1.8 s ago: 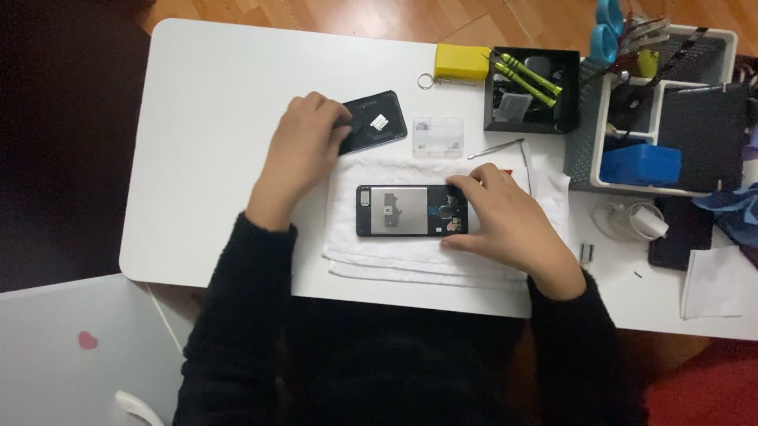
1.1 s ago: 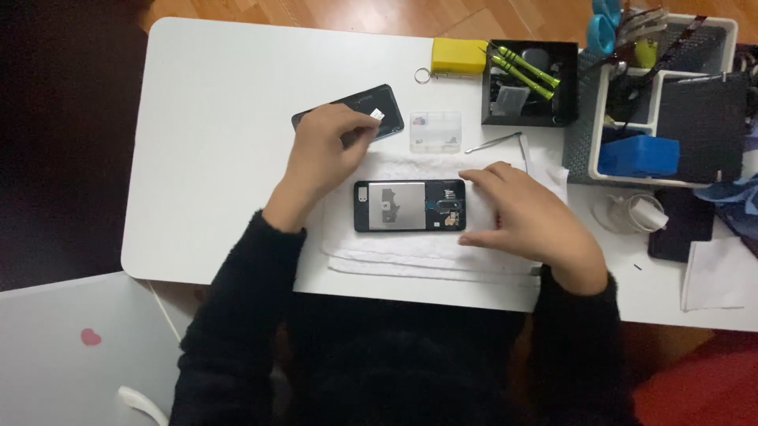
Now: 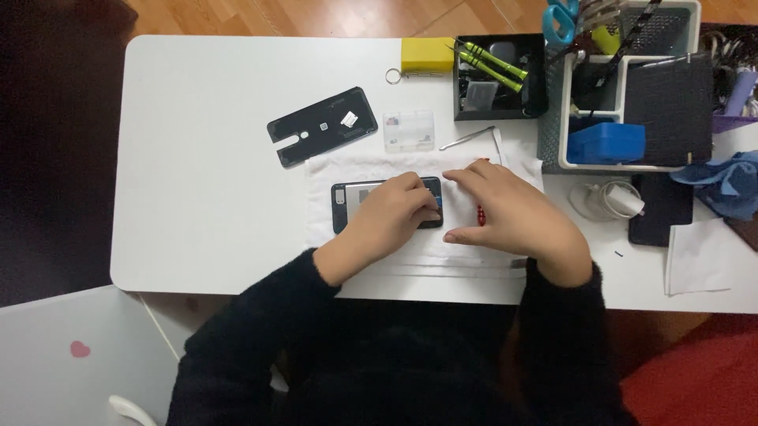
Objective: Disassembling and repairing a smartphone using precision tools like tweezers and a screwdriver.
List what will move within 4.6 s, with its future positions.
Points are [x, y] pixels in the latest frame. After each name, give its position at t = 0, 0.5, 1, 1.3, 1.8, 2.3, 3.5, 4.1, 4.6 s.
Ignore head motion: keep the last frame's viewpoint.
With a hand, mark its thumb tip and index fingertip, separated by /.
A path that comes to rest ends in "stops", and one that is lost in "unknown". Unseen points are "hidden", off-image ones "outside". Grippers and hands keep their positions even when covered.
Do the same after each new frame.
flat metal pry tool: [465, 138] [465, 138] [465, 138] [465, 138] [465, 138] [465, 138] [441, 139] stops
left hand: [428, 213]/[431, 209] [420, 224]/[430, 220] [406, 154]/[410, 144] [417, 141]/[419, 135] [424, 153]/[424, 131] [410, 143]/[415, 132] [416, 123]/[413, 120] stops
right hand: [445, 240]/[450, 175] [447, 236]/[450, 177] [458, 205]/[451, 171] [460, 192]/[454, 165] [479, 152]/[477, 151] [488, 150]/[489, 148] [435, 146]/[432, 143] stops

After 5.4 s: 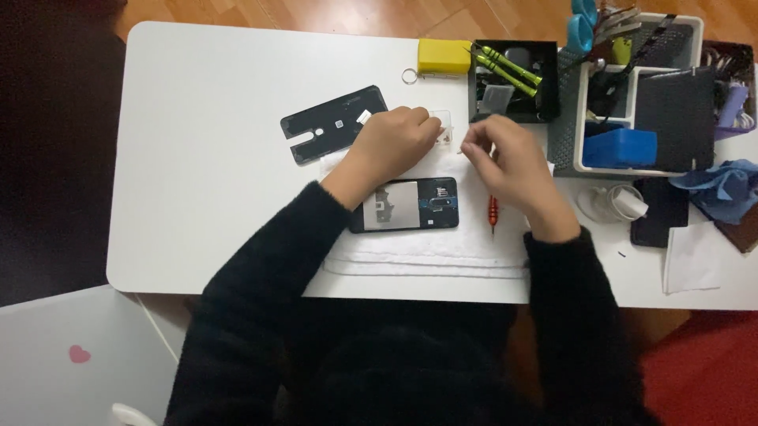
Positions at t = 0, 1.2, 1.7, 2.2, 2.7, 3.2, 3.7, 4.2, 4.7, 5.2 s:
long metal tweezers: hidden [536, 202] [537, 213] [561, 201] [537, 217] [535, 215] [535, 216] [537, 216] [531, 187] [527, 187]
left hand: [433, 127]/[432, 125] [435, 231]/[434, 177] stops
right hand: [466, 147]/[465, 145] [515, 186]/[518, 183] [518, 201]/[533, 211] [548, 196]/[540, 193] [521, 209]/[514, 203] [517, 207]/[512, 202] [519, 208]/[513, 203] [520, 206]/[514, 204] [527, 177]/[513, 183] [519, 174]/[505, 181]

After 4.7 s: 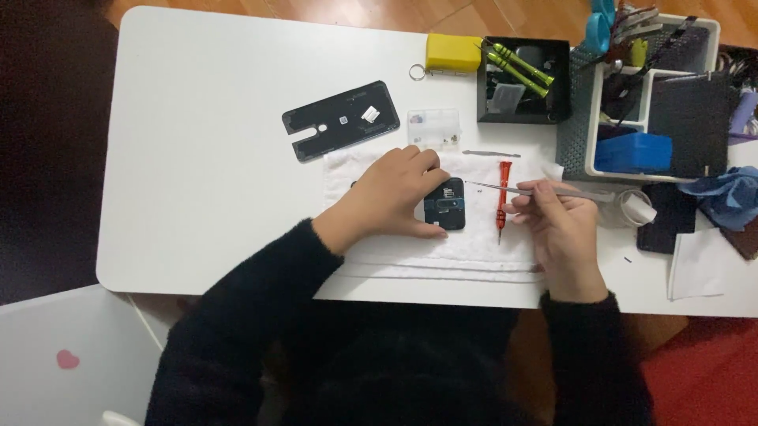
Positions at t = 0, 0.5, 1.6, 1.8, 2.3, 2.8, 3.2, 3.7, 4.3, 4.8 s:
long metal tweezers: [541, 192] [536, 191] [531, 194] [538, 195] [556, 205] [554, 205] [558, 206] [553, 202] stops
right hand: [538, 181]/[523, 186] [529, 177]/[514, 184] [526, 183]/[513, 189] [535, 182]/[520, 187] [544, 199]/[538, 198] [541, 195]/[531, 200] [546, 196]/[537, 200] [538, 194]/[528, 192] stops

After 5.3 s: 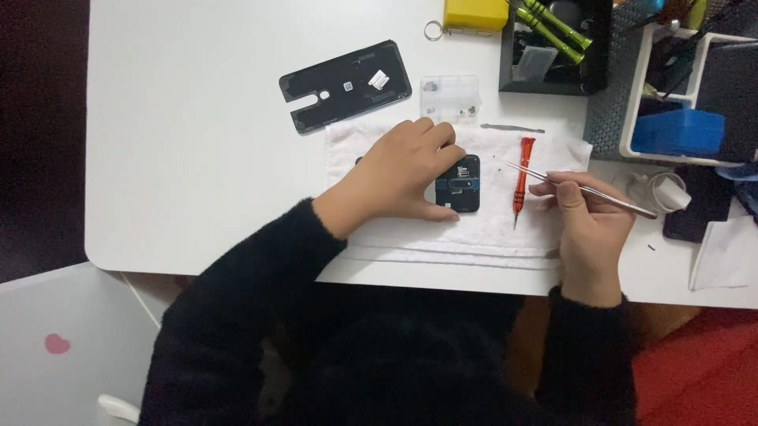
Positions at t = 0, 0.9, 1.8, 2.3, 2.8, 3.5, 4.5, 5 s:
long metal tweezers: [576, 187] [564, 193] stops
right hand: [560, 177]/[550, 178] [543, 186]/[533, 188] stops

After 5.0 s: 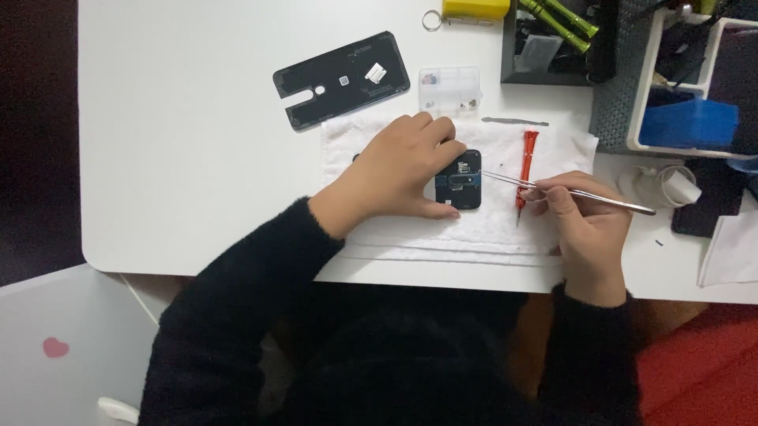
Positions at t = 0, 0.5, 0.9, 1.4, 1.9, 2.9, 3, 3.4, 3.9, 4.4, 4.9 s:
left hand: [456, 215]/[455, 156] [456, 216]/[453, 155] [456, 215]/[453, 156] [456, 216]/[453, 157] [439, 212]/[435, 160] [441, 211]/[432, 160] [440, 211]/[433, 160] [439, 213]/[434, 159] [441, 213]/[433, 160] [442, 213]/[436, 158] [441, 213]/[430, 161]

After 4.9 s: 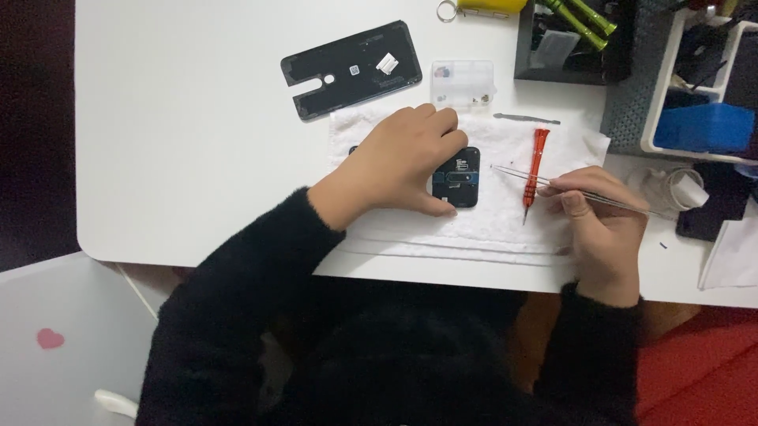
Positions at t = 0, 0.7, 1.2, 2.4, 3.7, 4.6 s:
right hand: [564, 189]/[551, 187] [554, 189]/[545, 185] [558, 191]/[545, 187] [549, 189]/[535, 186] stops

